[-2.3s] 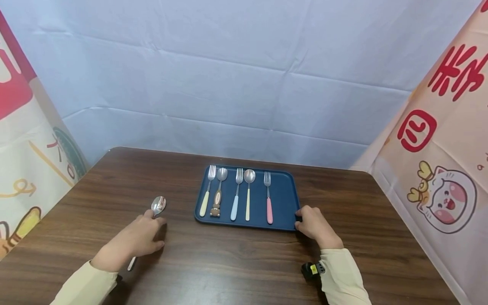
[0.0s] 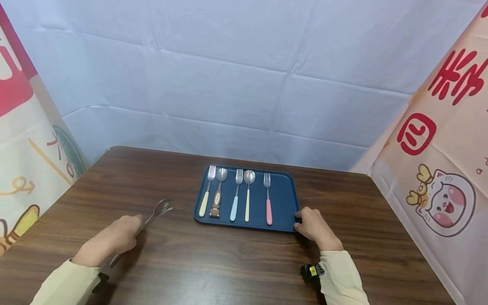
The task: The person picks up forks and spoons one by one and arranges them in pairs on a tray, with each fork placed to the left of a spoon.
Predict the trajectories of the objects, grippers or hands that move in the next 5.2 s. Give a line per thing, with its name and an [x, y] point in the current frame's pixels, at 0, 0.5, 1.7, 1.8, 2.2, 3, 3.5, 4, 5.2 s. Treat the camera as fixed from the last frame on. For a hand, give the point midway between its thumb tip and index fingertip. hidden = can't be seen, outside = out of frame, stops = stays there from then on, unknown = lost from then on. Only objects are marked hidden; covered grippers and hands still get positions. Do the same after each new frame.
plain metal spoon: [140, 230] [143, 223] [167, 217] [170, 217] [181, 216] [207, 211] [224, 211] [234, 206] [250, 202]
left hand: [140, 235] [143, 230] [171, 223] [174, 223] [185, 221] [212, 212] [227, 212] [238, 206] [255, 201]

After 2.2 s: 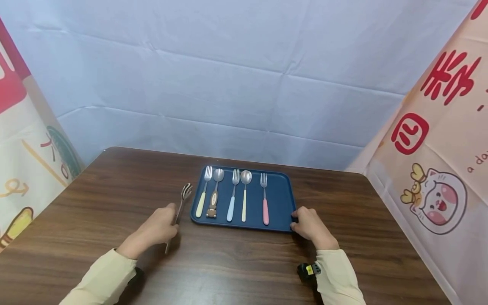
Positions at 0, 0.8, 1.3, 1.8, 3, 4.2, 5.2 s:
plain metal spoon: [178, 217] [203, 211] [221, 211] [231, 206] [247, 202] [269, 200] [276, 198]
left hand: [181, 222] [209, 212] [224, 212] [235, 206] [252, 201] [275, 200] [281, 204]

